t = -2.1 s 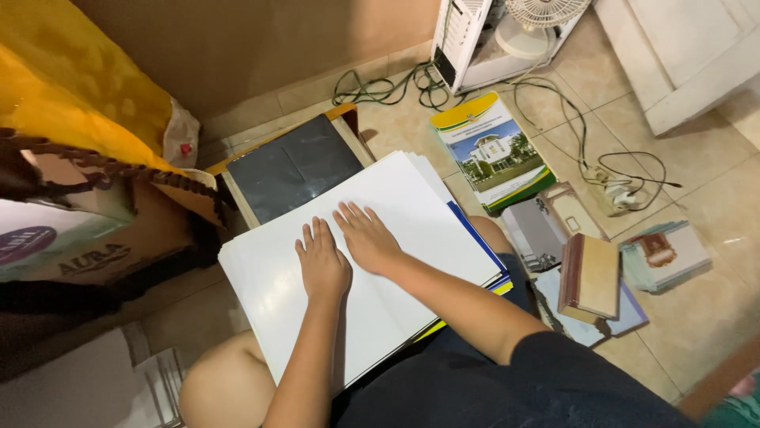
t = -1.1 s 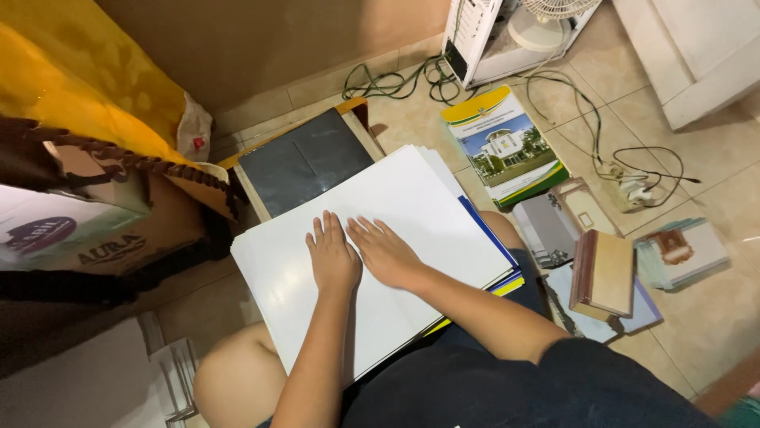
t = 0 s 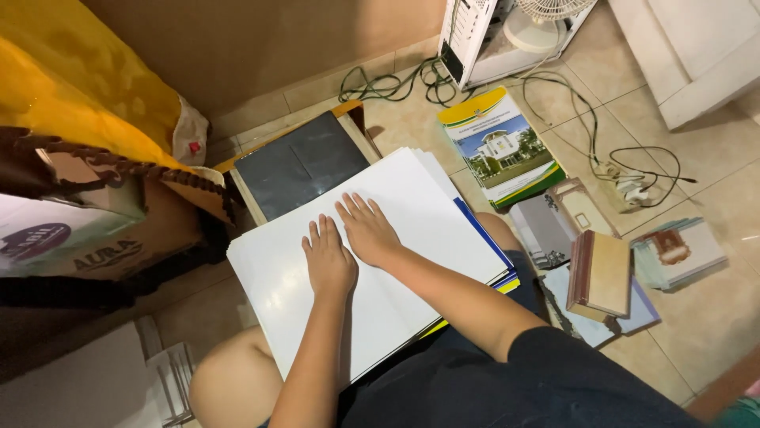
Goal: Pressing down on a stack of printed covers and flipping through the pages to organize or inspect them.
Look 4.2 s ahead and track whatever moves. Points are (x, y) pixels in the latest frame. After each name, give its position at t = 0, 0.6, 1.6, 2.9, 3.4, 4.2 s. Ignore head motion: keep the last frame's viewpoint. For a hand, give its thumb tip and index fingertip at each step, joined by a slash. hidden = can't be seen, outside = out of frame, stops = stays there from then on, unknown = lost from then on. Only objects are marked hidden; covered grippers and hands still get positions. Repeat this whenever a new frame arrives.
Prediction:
left hand: (339, 248)/(330, 221) (340, 246)/(331, 221) (339, 246)/(328, 220) (337, 250)/(328, 224) (370, 265)/(356, 239) (388, 271)/(373, 246)
right hand: (349, 227)/(338, 206) (354, 235)/(341, 215) (363, 249)/(340, 228) (371, 274)/(347, 252) (386, 236)/(380, 212) (392, 235)/(385, 211)

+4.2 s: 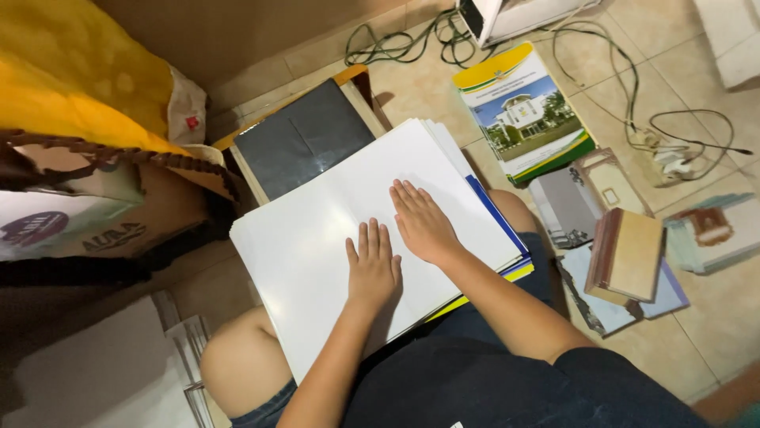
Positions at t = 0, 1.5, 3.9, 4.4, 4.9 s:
left hand: (395, 253)/(381, 226) (376, 235)/(359, 211) (359, 205)/(333, 183) stops

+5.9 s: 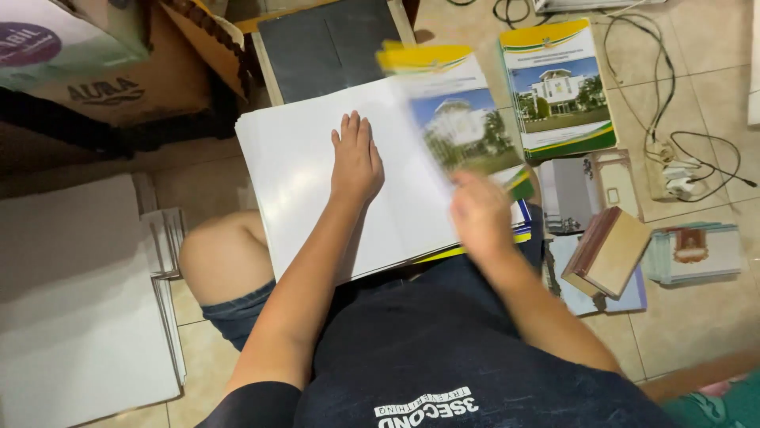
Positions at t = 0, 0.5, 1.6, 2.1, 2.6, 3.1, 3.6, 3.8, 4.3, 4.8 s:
yellow and green printed cover with building photo: (457, 128) (438, 160) (384, 178) stops
left hand: (370, 142)/(366, 120) (401, 178)/(385, 141) (358, 161)/(357, 135) (335, 142)/(319, 118) (379, 148)/(375, 123) (381, 140)/(366, 119) (382, 141)/(362, 120) (379, 138)/(361, 118) (376, 137)/(361, 118) (380, 141)/(363, 121)
right hand: (460, 188)/(458, 193) (496, 164)/(505, 156) (413, 193)/(407, 164) (391, 206)/(394, 170) (400, 200)/(391, 169) (388, 173)/(385, 143) (385, 175)/(379, 145) (380, 167)/(375, 138) (382, 159)/(376, 127) (384, 166)/(376, 133)

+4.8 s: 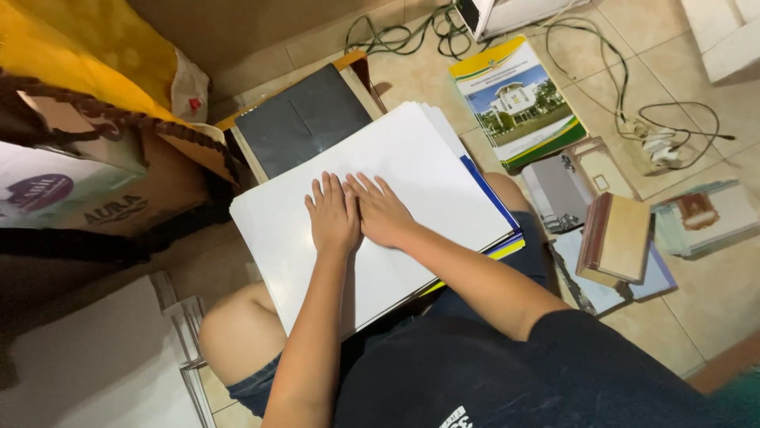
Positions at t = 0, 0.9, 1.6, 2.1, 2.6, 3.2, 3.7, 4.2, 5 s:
left hand: (351, 192)/(333, 178) (343, 192)/(329, 177) (341, 196)/(325, 180) (338, 193)/(324, 178) (343, 197)/(324, 181) (365, 189)/(348, 170) (388, 240)/(373, 213) (358, 186)/(347, 163) (367, 195)/(344, 179)
right hand: (359, 213)/(345, 186) (346, 193)/(329, 168) (332, 187)/(325, 160) (367, 248)/(362, 216) (378, 187)/(378, 161) (392, 186)/(389, 158) (389, 184)/(384, 158) (390, 186)/(385, 162) (387, 186)/(381, 164)

